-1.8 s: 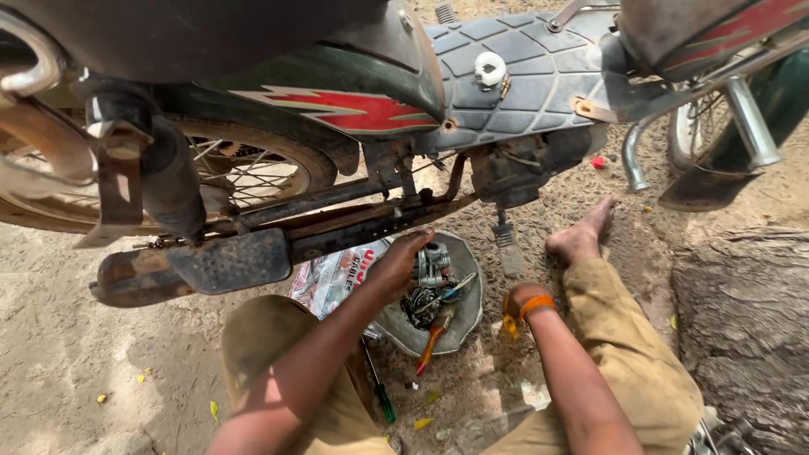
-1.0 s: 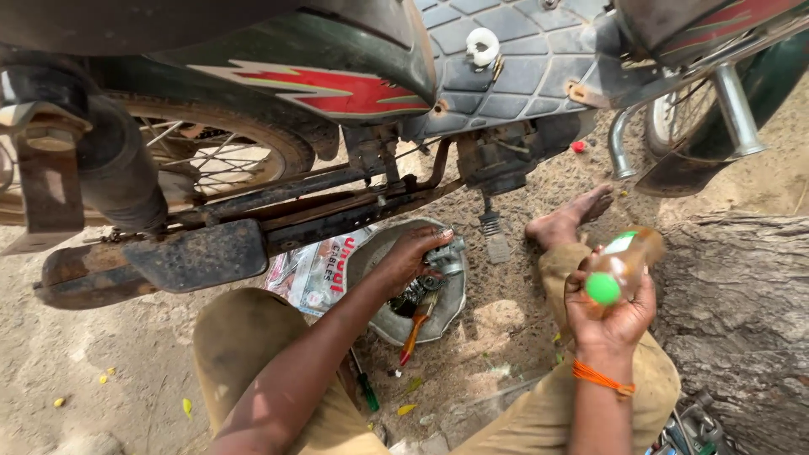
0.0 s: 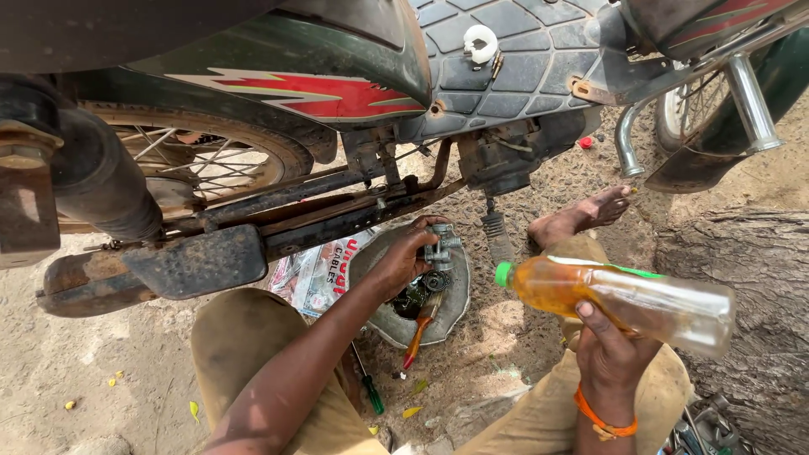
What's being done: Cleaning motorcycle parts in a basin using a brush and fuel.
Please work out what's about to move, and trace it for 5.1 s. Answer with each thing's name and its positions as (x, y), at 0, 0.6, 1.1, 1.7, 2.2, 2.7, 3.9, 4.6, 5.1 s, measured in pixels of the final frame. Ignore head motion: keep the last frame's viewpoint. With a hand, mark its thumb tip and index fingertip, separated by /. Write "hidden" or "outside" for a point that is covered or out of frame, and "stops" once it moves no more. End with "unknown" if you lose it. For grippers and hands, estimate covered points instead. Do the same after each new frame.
plastic fuel bottle with green cap: (616, 300) (619, 300) (607, 301) (599, 299) (597, 301) (606, 305) (603, 305) (597, 307) (596, 306)
grey metal carburetor body: (439, 245) (440, 237) (441, 236) (442, 239) (441, 234) (445, 224) (435, 237) stops
left hand: (434, 238)/(442, 228) (436, 258)/(445, 212) (448, 262)/(446, 222) (433, 259)/(451, 230) (440, 258)/(448, 223) (446, 247)/(441, 205) (428, 218)/(441, 227) (425, 216)/(438, 230) (419, 212)/(438, 223)
right hand: (588, 306)/(637, 271) (588, 304)/(646, 275) (576, 302)/(626, 275) (568, 302)/(616, 274) (568, 305)/(617, 277) (575, 307)/(627, 279) (573, 308)/(625, 277) (569, 309)/(620, 280) (570, 309)/(618, 278)

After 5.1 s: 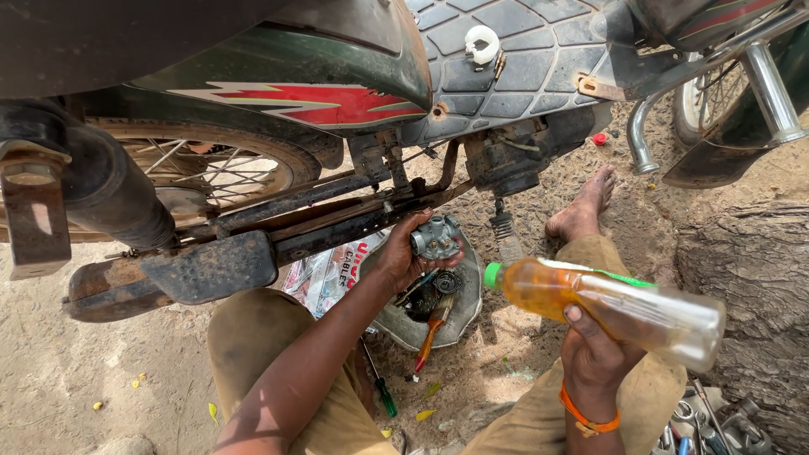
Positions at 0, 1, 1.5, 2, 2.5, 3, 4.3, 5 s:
plastic fuel bottle with green cap: (605, 305) (525, 314) (528, 316) (542, 299) (614, 293) (595, 310) (586, 309) (573, 305)
left hand: (426, 211)/(445, 221) (452, 224)/(457, 230) (450, 216)/(459, 222) (444, 213)/(459, 220) (442, 211)/(454, 215) (440, 209)/(453, 211) (447, 209)/(455, 214) (440, 220)/(454, 218)
right hand: (579, 308)/(629, 276) (545, 306)/(519, 309) (500, 321)/(495, 327) (548, 299)/(535, 298) (589, 290)/(642, 262) (565, 309)/(620, 287) (556, 304)/(607, 287) (547, 303)/(589, 280)

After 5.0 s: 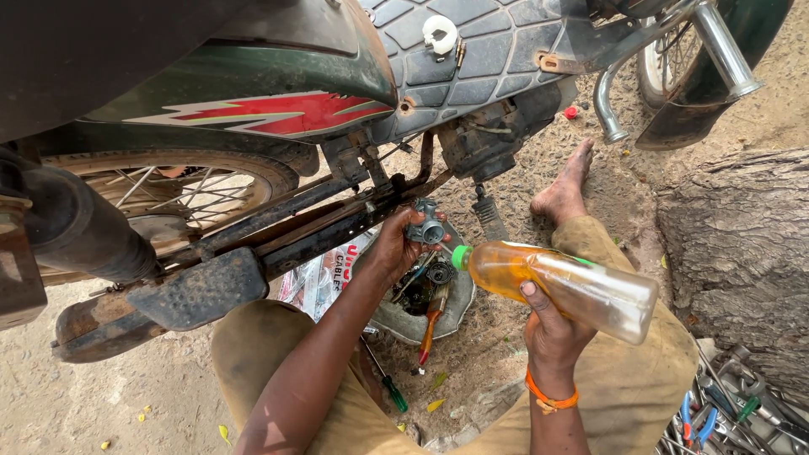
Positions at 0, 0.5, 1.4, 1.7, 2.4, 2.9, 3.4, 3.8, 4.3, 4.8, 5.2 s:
plastic fuel bottle with green cap: (556, 284) (542, 289) (557, 285) (555, 285) (549, 281) (580, 291) (578, 297) (590, 296) (566, 295) stops
grey metal carburetor body: (425, 225) (426, 224) (429, 223) (429, 224) (430, 224) (432, 231) (432, 241) (435, 236) (432, 233) (425, 228) (417, 226)
left hand: (420, 215)/(434, 212) (420, 216)/(432, 213) (423, 212)/(434, 211) (422, 211)/(436, 213) (425, 214)/(438, 213) (420, 196)/(451, 225) (419, 200)/(445, 227) (431, 211)/(446, 224) (425, 205)/(440, 218) (410, 195)/(432, 214) (406, 195)/(434, 220)
right hand: (531, 285)/(569, 258) (511, 288)/(549, 264) (529, 284)/(575, 264) (526, 283)/(570, 263) (521, 281)/(566, 260) (551, 288)/(601, 270) (549, 296)/(604, 275) (560, 291)/(612, 271) (537, 294)/(584, 270) (538, 288)/(584, 263) (542, 291)/(595, 264)

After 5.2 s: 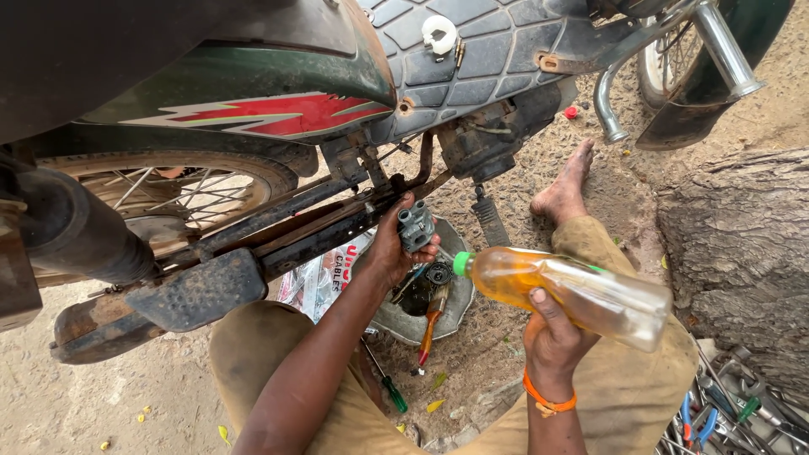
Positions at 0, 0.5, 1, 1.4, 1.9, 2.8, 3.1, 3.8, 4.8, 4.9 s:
plastic fuel bottle with green cap: (565, 291) (547, 286) (555, 285) (561, 286) (570, 287) (563, 288) (558, 287) (550, 286) stops
left hand: (406, 195)/(433, 220) (408, 200)/(423, 210) (412, 201)/(424, 214) (400, 205)/(419, 210) (399, 202)/(440, 216) (398, 199)/(440, 217) (384, 192)/(438, 217) (393, 192)/(436, 220) (402, 195)/(441, 224) (402, 196)/(441, 225)
right hand: (542, 292)/(595, 265) (524, 287)/(565, 265) (534, 285)/(578, 259) (538, 287)/(587, 263) (547, 286)/(598, 265) (535, 287)/(582, 265) (532, 285)/(574, 264) (527, 286)/(571, 264) stops

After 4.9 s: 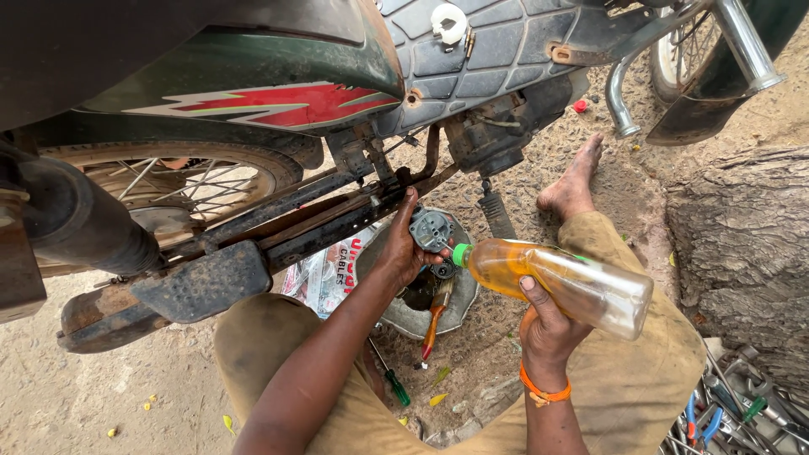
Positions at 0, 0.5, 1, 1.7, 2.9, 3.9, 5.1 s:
plastic fuel bottle with green cap: (555, 282) (555, 283) (557, 282) (561, 282) (584, 248) (607, 400) (594, 396)
grey metal carburetor body: (431, 230) (438, 234) (439, 235) (440, 237) hidden (434, 278) (440, 286)
left hand: (408, 191)/(447, 220) (415, 193)/(452, 223) (415, 193)/(453, 224) (420, 195)/(455, 226) (418, 287)/(412, 260) (407, 248)/(440, 250) (415, 256)/(444, 257)
right hand: (531, 280)/(576, 261) (532, 281)/(574, 263) (532, 281)/(576, 261) (537, 280)/(581, 262) (603, 247)/(584, 223) (555, 391)/(608, 358) (549, 391)/(603, 356)

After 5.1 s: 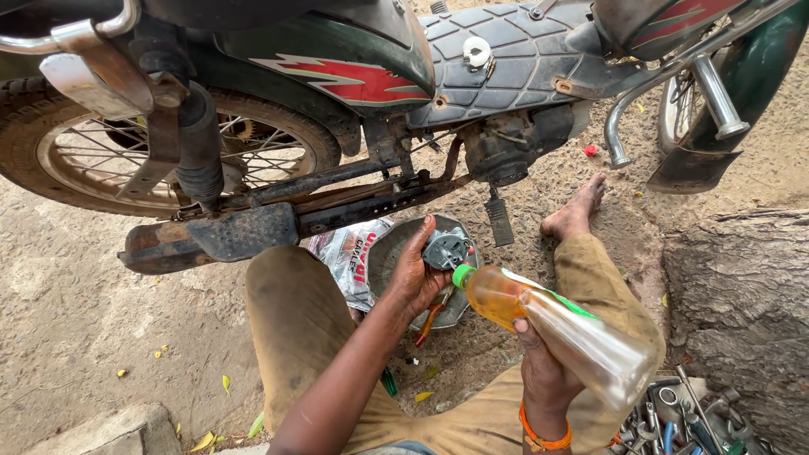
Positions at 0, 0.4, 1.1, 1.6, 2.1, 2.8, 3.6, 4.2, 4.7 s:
plastic fuel bottle with green cap: (556, 329) (562, 329) (582, 323) (573, 322) (564, 313) (522, 297) (537, 308) (573, 316) (570, 316)
grey metal carburetor body: (445, 249) (442, 248) (438, 253) (438, 255) (442, 255) (435, 260) (426, 245) (422, 249) (427, 259)
left hand: (429, 217)/(451, 230) (423, 217)/(452, 232) (415, 221)/(450, 238) (420, 223)/(447, 241) (422, 223)/(449, 241) (419, 237)/(433, 252) (396, 231)/(439, 242) (414, 222)/(433, 244) (422, 228)/(434, 245)
right hand: (521, 321)/(566, 300) (529, 323)/(575, 303) (553, 319)/(604, 305) (548, 319)/(605, 306) (542, 311)/(591, 297) (505, 299)/(529, 276) (519, 307)/(551, 289) (554, 315)/(599, 293) (550, 315)/(594, 290)

